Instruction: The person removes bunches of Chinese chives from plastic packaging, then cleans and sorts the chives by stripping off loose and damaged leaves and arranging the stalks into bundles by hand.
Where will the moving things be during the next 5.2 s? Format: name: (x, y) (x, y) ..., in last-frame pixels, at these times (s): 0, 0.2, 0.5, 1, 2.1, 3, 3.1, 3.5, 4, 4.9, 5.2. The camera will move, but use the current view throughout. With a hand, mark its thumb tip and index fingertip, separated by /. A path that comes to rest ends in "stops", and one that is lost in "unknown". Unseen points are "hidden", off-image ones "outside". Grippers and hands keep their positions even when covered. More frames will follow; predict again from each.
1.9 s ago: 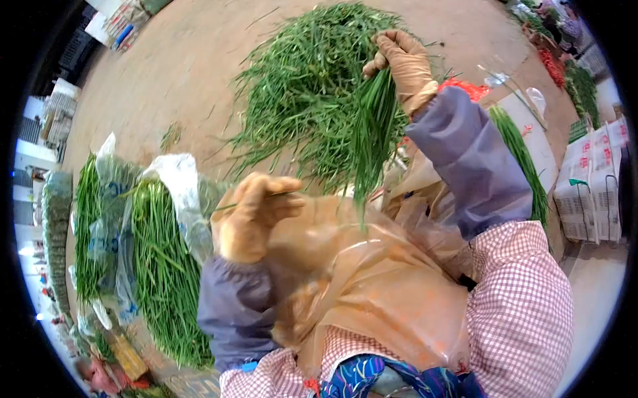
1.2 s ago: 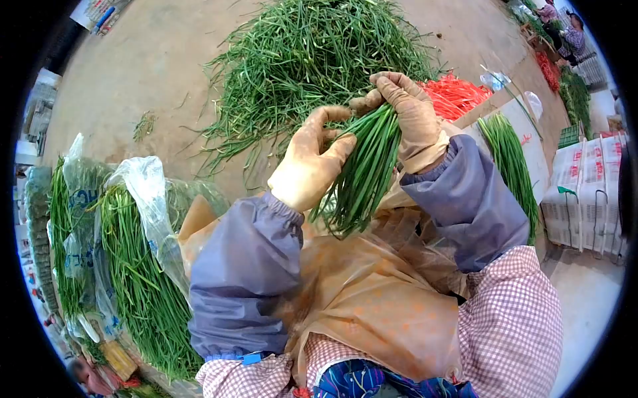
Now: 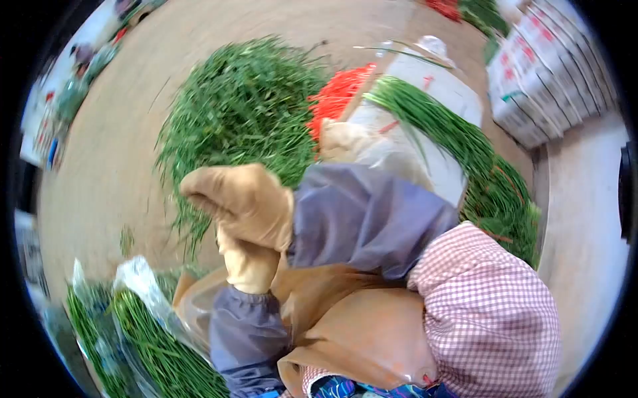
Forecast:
bunch of Chinese chives: hidden hidden (387, 142) (421, 115) hidden hidden hidden hidden hidden hidden hidden
bunch of Chinese chives: hidden hidden hidden hidden hidden (130, 338) (124, 347) (133, 361) (133, 368) (259, 289) (237, 270)
left hand: (218, 213)/(235, 191) (234, 211)/(237, 193) (321, 220)/(316, 198) (326, 241)/(316, 219) (126, 335)/(116, 337) (125, 330)/(118, 326) (119, 337)/(112, 331) (132, 347)/(120, 347) (190, 380)/(157, 376) (264, 312)/(276, 284) (256, 278)/(254, 267)
right hand: (197, 190)/(194, 185) (220, 158)/(220, 157) (477, 9)/(449, 7) (398, 84)/(397, 77) (162, 246)/(153, 243) (145, 300)/(145, 302) (137, 299)/(136, 300) (120, 374)/(102, 352) (91, 316)/(89, 320) (216, 212)/(205, 223) (229, 224)/(215, 241)

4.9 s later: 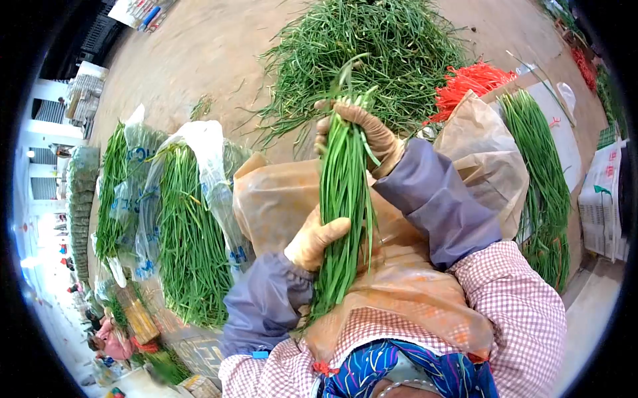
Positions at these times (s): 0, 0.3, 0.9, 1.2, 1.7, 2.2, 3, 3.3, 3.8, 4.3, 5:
bunch of Chinese chives: (345, 199) (330, 171) (331, 164) (324, 112) (280, 193) (273, 201) (298, 210) (303, 209) (313, 218) (278, 220) (299, 214)
left hand: (345, 221)/(360, 204) (345, 188)/(344, 178) (338, 142)/(337, 156) (332, 153)/(327, 144) (282, 248)/(278, 246) (279, 259)/(277, 254) (281, 271)/(271, 240) (285, 271)/(273, 236) (274, 279)/(267, 230) (249, 257)/(230, 218) (265, 261)/(249, 223)
right hand: (344, 106)/(324, 111) (351, 124)/(323, 134) (330, 136)/(326, 142) (320, 96)/(320, 95) (305, 114)/(306, 117) (326, 114)/(323, 103) (331, 86)/(327, 80) (335, 168)/(332, 146) (332, 166)/(320, 137) (289, 156)/(283, 151) (346, 140)/(327, 105)

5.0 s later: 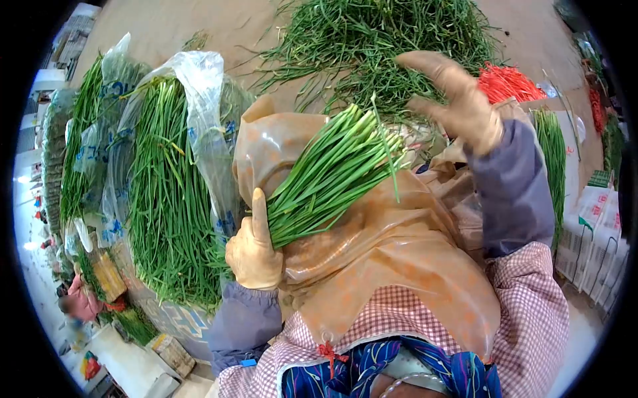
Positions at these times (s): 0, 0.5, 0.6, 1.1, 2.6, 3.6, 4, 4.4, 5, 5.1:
bunch of Chinese chives: (319, 184) (322, 186) (325, 182) (326, 181) (328, 164) (356, 217) (368, 210) stops
left hand: (266, 237)/(254, 190) (271, 239)/(254, 193) (272, 239)/(259, 192) (274, 232)/(261, 193) (278, 241)/(260, 186) (311, 191)/(298, 120) (309, 128)/(317, 114) (340, 231)/(326, 239) (319, 192)/(321, 173) (348, 198)/(341, 170)
right hand: (411, 108)/(399, 59) (406, 61)/(391, 71) (473, 36)/(457, 40) (412, 114)/(408, 115) (401, 165)/(357, 146) (407, 125)/(378, 104) (421, 123)/(399, 104) (405, 124)/(392, 109) (419, 120)/(402, 107) (421, 121)/(403, 107)

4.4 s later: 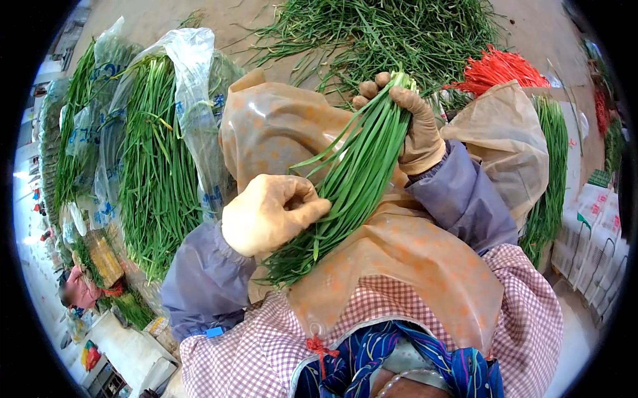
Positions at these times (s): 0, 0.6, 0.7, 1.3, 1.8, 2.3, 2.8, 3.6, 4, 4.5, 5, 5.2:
bunch of Chinese chives: (357, 179) (355, 185) (357, 185) (363, 177) (367, 172) (360, 177) (368, 176) (368, 179) (357, 186) (394, 168) (370, 165) (379, 171)
left hand: (325, 205)/(310, 213) (300, 159)/(304, 142) (331, 167)/(326, 139) (317, 136)/(312, 145) (345, 179)/(332, 160) (303, 100)/(305, 100) outside (331, 216)/(322, 225) (163, 165)/(172, 147) (415, 192)/(414, 164) (392, 190)/(393, 161) (400, 195)/(400, 166)
right hand: (397, 92)/(384, 78) (412, 89)/(394, 76) (414, 90)/(394, 74) (416, 88)/(401, 74) (412, 83)/(399, 72) (401, 87)/(382, 75) (416, 86)/(390, 67) (416, 77)/(404, 71) (414, 81)/(403, 72) (434, 97)/(404, 74) (436, 78)/(455, 42) (409, 97)/(402, 95)

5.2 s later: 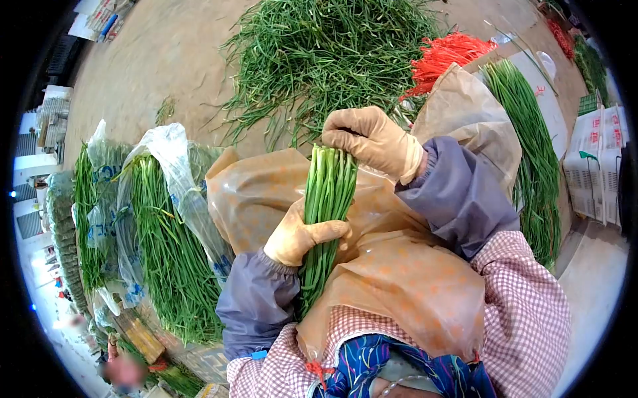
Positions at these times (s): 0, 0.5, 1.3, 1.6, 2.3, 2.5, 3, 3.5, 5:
bunch of Chinese chives: (325, 214) (284, 152) (337, 136) (331, 146) (321, 149) (320, 148) (314, 146) (341, 112) (527, 110)
left hand: (347, 228)/(349, 201) (230, 99)/(232, 102) (265, 70)/(267, 66) (251, 83)/(257, 76) (243, 91)/(247, 86) (241, 92)/(245, 88) (245, 95)/(250, 100) (307, 73)/(300, 54) (527, 89)/(511, 94)
right hand: (327, 145)/(326, 143) (373, 76)/(369, 77) (447, 83)/(434, 80) (460, 138)/(450, 135) (418, 153)/(411, 142) (490, 102)/(472, 104) (452, 118)/(441, 133) (368, 144)/(372, 73) (526, 130)/(533, 108)

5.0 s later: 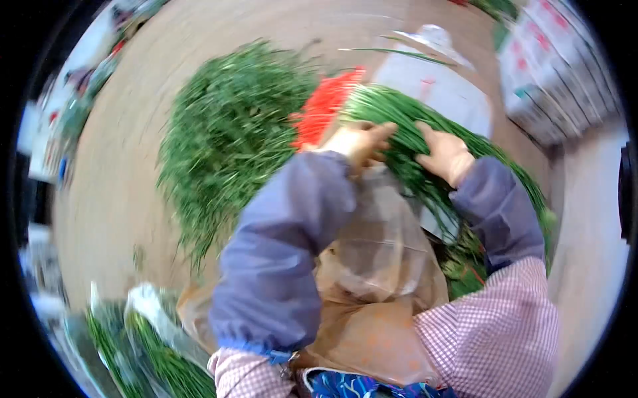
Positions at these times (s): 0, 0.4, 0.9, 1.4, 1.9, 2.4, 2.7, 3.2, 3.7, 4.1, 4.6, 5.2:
bunch of Chinese chives: hidden hidden hidden hidden hidden hidden hidden hidden hidden (150, 335) (143, 337) (132, 356)
clear plastic chive bag with blue print: (171, 333) (171, 333) (171, 333) (171, 333) (173, 318) (171, 314) (175, 306) (186, 306) (189, 305) (190, 308) (193, 310) (147, 339)
left hand: (395, 123)/(387, 135) (230, 253)/(230, 232) (154, 327)/(133, 327) (155, 328)/(138, 324) (158, 330)/(137, 325) (142, 322)/(139, 322) (146, 323)/(138, 313) (139, 330)/(135, 318) (144, 331)/(132, 317) (152, 335)/(136, 324) (148, 337)/(123, 323) (129, 355)/(122, 342)
right hand: (425, 158)/(425, 125) (394, 154)/(366, 109) (163, 342)/(158, 338) (159, 330)/(159, 329) (142, 310)/(133, 295) (137, 299)/(132, 285) (133, 298)/(130, 286) (140, 290)/(142, 284) (146, 288)/(147, 285) (139, 284)/(142, 277) (153, 286)/(156, 278) (127, 320)/(117, 310)

